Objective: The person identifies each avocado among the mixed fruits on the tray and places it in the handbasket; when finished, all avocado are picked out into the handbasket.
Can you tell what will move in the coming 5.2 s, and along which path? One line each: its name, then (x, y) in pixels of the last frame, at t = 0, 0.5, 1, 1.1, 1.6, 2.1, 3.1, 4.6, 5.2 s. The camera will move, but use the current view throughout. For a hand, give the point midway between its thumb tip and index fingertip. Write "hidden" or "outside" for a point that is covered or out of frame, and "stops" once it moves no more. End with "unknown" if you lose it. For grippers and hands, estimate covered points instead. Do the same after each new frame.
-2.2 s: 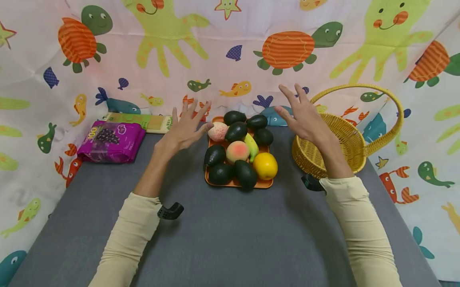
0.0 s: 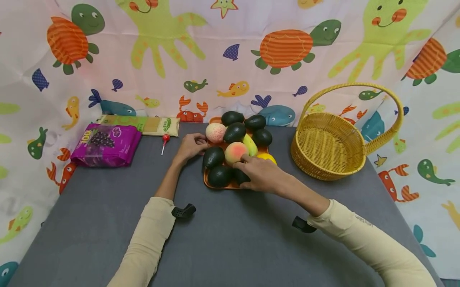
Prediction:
dark green avocado: (244, 176) (243, 175) (258, 153) (264, 147) (302, 128) (314, 128) (310, 131) stops
right hand: (238, 178) (238, 176) (252, 151) (260, 145) (296, 124) (309, 123) (310, 121) (294, 134) (236, 156)

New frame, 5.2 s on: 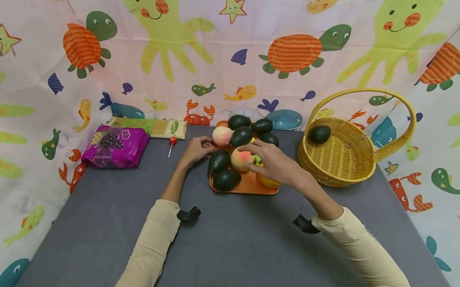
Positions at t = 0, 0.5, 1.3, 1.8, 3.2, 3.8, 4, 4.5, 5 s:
dark green avocado: (227, 179) (225, 182) (225, 181) (225, 180) (293, 133) (332, 119) (338, 122) (341, 136) (338, 139)
right hand: (242, 160) (222, 181) (222, 185) (222, 183) (291, 133) (328, 118) (336, 116) (341, 132) (340, 133)

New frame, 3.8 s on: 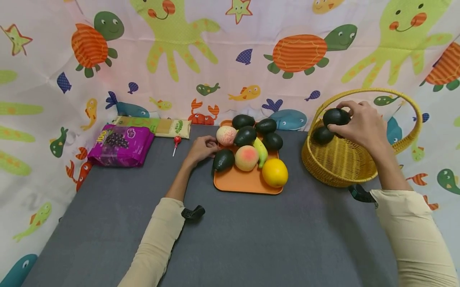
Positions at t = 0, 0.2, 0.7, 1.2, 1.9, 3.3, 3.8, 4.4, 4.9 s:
dark green avocado: (336, 119) (343, 122) (345, 136) (342, 139) (342, 137) hidden (343, 137) stops
right hand: (333, 118) (340, 116) (345, 132) (344, 134) (349, 133) (313, 118) (257, 132) (220, 152) (212, 163)

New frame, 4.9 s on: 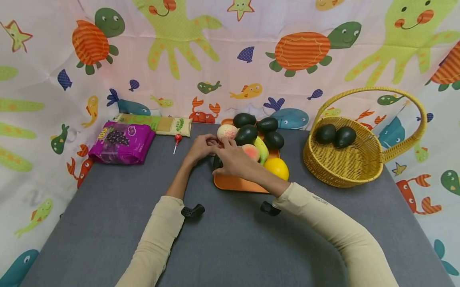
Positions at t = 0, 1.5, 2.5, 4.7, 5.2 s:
dark green avocado: (221, 161) (235, 144) (304, 124) hidden hidden
right hand: (213, 162) (229, 147) (291, 118) unknown

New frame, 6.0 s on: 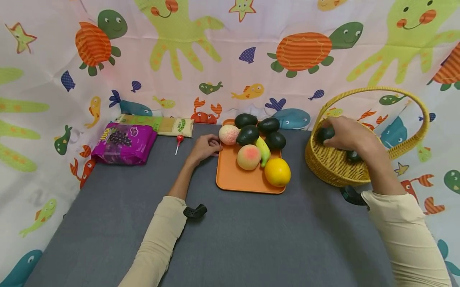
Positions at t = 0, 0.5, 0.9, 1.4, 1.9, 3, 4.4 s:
dark green avocado: (247, 136) (247, 136) (247, 136) (247, 136) (246, 137) (259, 129) (322, 146)
right hand: (325, 136) (276, 122) (253, 125) (249, 135) (248, 137) (262, 131) (323, 143)

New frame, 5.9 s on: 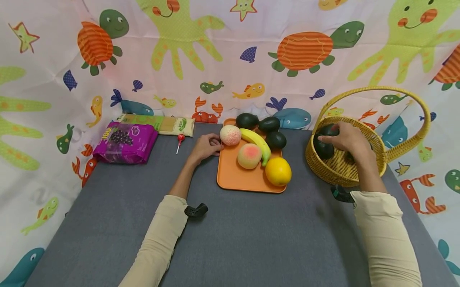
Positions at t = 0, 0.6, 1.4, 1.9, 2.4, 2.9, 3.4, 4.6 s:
dark green avocado: (275, 140) (275, 140) (276, 142) (276, 140) (279, 139) (283, 138) (307, 137) (345, 154)
right hand: (326, 135) (303, 124) (272, 134) (269, 137) (271, 134) (275, 134) (303, 134) (343, 146)

